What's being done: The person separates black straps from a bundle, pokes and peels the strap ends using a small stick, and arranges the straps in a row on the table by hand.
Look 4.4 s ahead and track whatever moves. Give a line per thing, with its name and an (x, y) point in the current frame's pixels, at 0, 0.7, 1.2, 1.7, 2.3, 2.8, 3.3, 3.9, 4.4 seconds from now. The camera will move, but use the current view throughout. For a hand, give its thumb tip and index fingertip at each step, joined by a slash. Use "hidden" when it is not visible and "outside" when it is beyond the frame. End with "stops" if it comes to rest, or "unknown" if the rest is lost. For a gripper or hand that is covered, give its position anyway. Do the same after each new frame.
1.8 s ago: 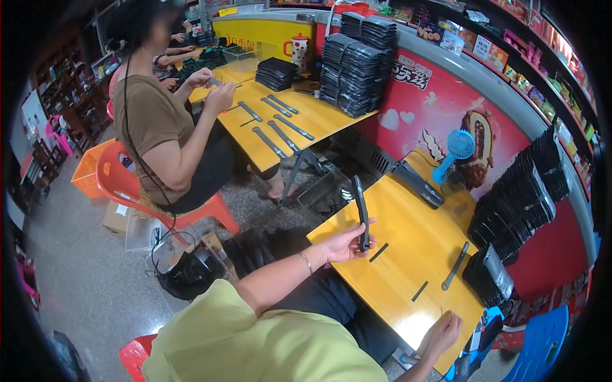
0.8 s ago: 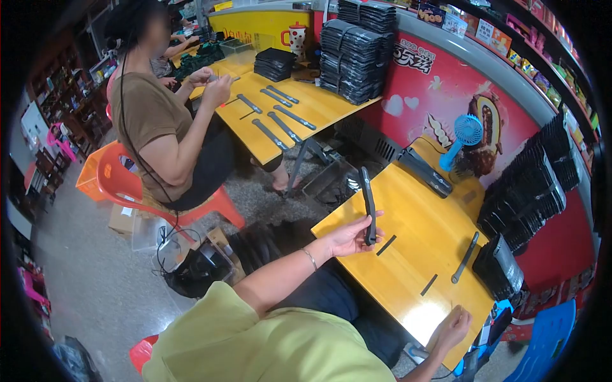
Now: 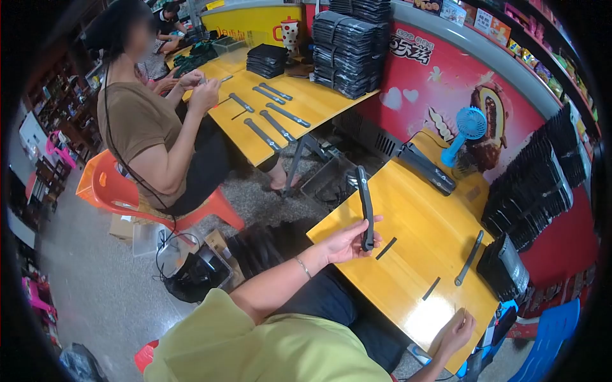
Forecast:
bundle of black straps: (366, 207) (363, 207) (361, 207) (363, 208) (407, 246) (388, 251) (382, 252) (375, 254) (366, 269)
small wooden stick: (455, 308) (455, 308) (455, 309) (452, 312) (428, 305) (398, 295) (398, 293) (400, 293) (401, 298)
left hand: (365, 220)/(379, 218) (364, 225)/(377, 219) (363, 229)/(375, 219) (365, 236)/(375, 221) (409, 282)/(419, 258) (396, 283)/(402, 266) (397, 285)/(401, 268) (396, 287)/(399, 269) (397, 291)/(400, 275)
right hand: (463, 317)/(465, 313) (463, 316)/(464, 313) (462, 319)/(464, 315) (462, 318)/(463, 315) (418, 313)/(429, 301) (399, 308)/(407, 292) stops

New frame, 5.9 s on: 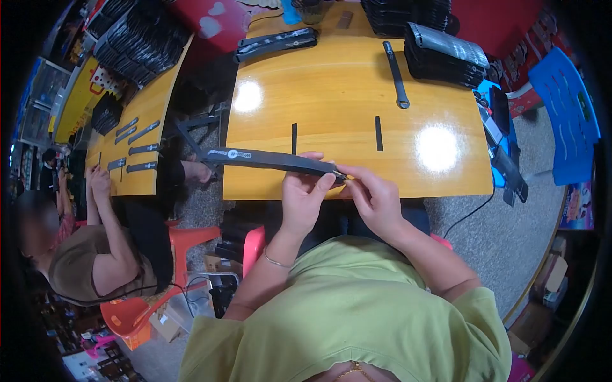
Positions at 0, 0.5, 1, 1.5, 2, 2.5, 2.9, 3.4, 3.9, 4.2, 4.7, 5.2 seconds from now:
bundle of black straps: (275, 160) (282, 145) (279, 139) (289, 141) (314, 169) (310, 166) (236, 181) (258, 117) (279, 103) (264, 109) (257, 121) (255, 130)
small wooden stick: (346, 179) (338, 180) (335, 185) (346, 190) hidden hidden hidden (376, 88) (385, 98) (370, 112) (332, 148) (334, 147)
black strap with logo: hidden hidden hidden hidden (341, 174) (357, 130) (384, 16) (370, 63) (378, 66) (378, 73) stops
left hand: (331, 176)/(317, 154) (341, 184)/(316, 145) (328, 188)/(319, 152) (331, 194)/(332, 157) (321, 241)/(336, 217) (278, 197)/(293, 221) (220, 211)/(241, 228) (270, 147)/(287, 134) (306, 130)/(310, 108) (304, 132)/(302, 112) (313, 139)/(303, 118) (317, 140)/(302, 121)
right hand: (350, 182)/(343, 169) (351, 189)/(345, 179) (360, 188)/(347, 177) (343, 198)/(339, 184) (341, 142)/(338, 147) (381, 81)/(373, 87) outside (380, 94)/(383, 89) (383, 99)/(384, 90) (355, 140)/(344, 114) (354, 159)/(333, 136) (357, 160)/(335, 134)

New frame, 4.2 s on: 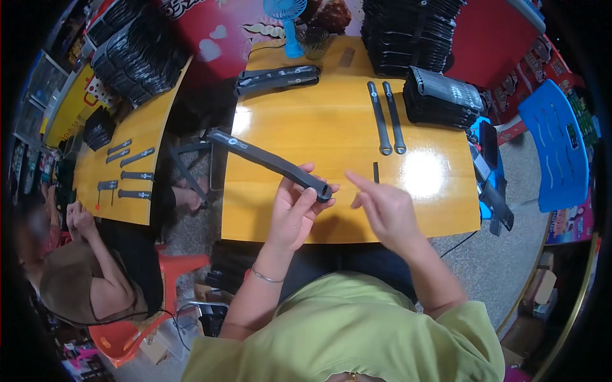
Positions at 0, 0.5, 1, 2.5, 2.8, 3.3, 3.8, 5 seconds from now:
bundle of black straps: (273, 162) (268, 178) (266, 186) (254, 222) (252, 175) (276, 143) (272, 154) (311, 169)
small wooden stick: (373, 166) (340, 207) (341, 205) (331, 204) (324, 195) (327, 205) (327, 194) (338, 193)
left hand: (313, 189)/(309, 166) (323, 198)/(313, 176) (327, 199)/(312, 179) (321, 206)/(305, 187) (316, 198)/(298, 180) (322, 215)/(308, 202) (327, 207)/(313, 198) (310, 231)/(320, 210)
right hand: (361, 198)/(353, 175) (359, 216)/(342, 197) (362, 216)/(344, 195) (338, 209)/(328, 193) (333, 208)/(325, 191) (337, 211)/(326, 204) (342, 198)/(335, 192) (317, 213)/(310, 204)

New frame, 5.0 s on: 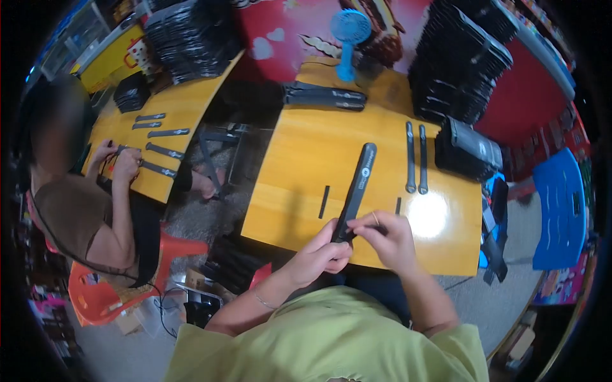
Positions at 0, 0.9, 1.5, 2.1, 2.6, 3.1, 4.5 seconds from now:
bundle of black straps: (356, 194) (297, 193) (302, 196) (294, 206) (292, 226) (312, 218) (289, 228)
small wooden stick: (376, 220) (391, 176) (357, 234) (358, 233) hidden hidden (355, 224)
black strap with logo: (350, 232) (391, 146) (394, 151) stops
left hand: (343, 247)/(355, 230) (300, 217)/(314, 199) (338, 226)/(331, 202) (346, 227)/(333, 203) (353, 230)/(342, 209) (347, 231)/(342, 217) (346, 224)/(333, 206)
right hand: (355, 233)/(350, 224) (387, 185)/(395, 172) (363, 244)/(361, 221) (366, 246)/(363, 222) (367, 241)/(361, 220) (365, 237)/(361, 219) (359, 229)/(354, 212)

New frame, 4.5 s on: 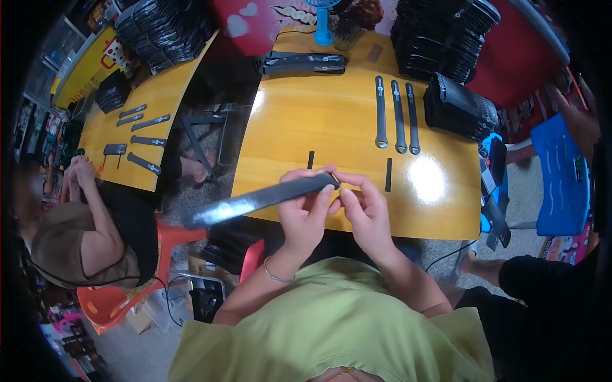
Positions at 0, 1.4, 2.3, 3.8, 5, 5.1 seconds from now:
bundle of black straps: (266, 197) (289, 131) (285, 153) (317, 203) (278, 162) (277, 162)
small wooden stick: (338, 186) (324, 191) hidden (442, 66) (363, 126) (362, 135)
black strap with logo: hidden hidden (328, 173) (380, 129) (364, 108) (364, 107)
left hand: (327, 188)/(310, 168) (320, 197)/(308, 200) (315, 220)/(315, 226) (298, 240)/(299, 241) (301, 196)/(303, 175) (307, 200)/(305, 173)
right hand: (342, 192)/(336, 174) (333, 196)/(327, 190) (349, 160)/(340, 153) (424, 73)/(420, 75) (371, 132)/(369, 127) (367, 142)/(363, 133)

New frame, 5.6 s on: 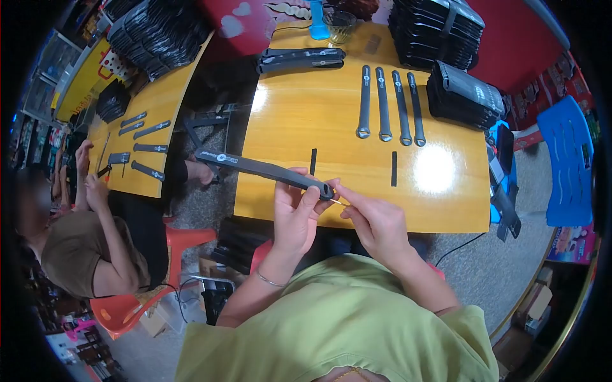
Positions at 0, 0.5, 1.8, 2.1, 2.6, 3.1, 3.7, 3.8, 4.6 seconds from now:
bundle of black straps: (267, 170) (259, 176) (245, 219) (251, 198) (256, 174) (273, 127) (287, 112) (283, 123) (285, 134)
small wooden stick: (338, 202) (332, 200) (319, 190) (326, 180) (333, 159) (332, 161) (324, 161) (327, 158) (341, 177)
left hand: (315, 189)/(304, 171) (314, 191)/(301, 173) (308, 189)/(288, 179) (316, 181)/(296, 169) (325, 165)/(307, 147) (327, 159)/(306, 151) (325, 174)/(325, 178) (324, 180)/(326, 184) (301, 159)/(309, 151)
right hand: (347, 212)/(340, 186) (344, 211)/(334, 186) (329, 196)/(316, 178) (334, 185)/(323, 170) (342, 166)/(333, 159) (340, 171)/(335, 161) (344, 168)/(336, 162) (347, 164)/(339, 157) (356, 191)/(351, 167)

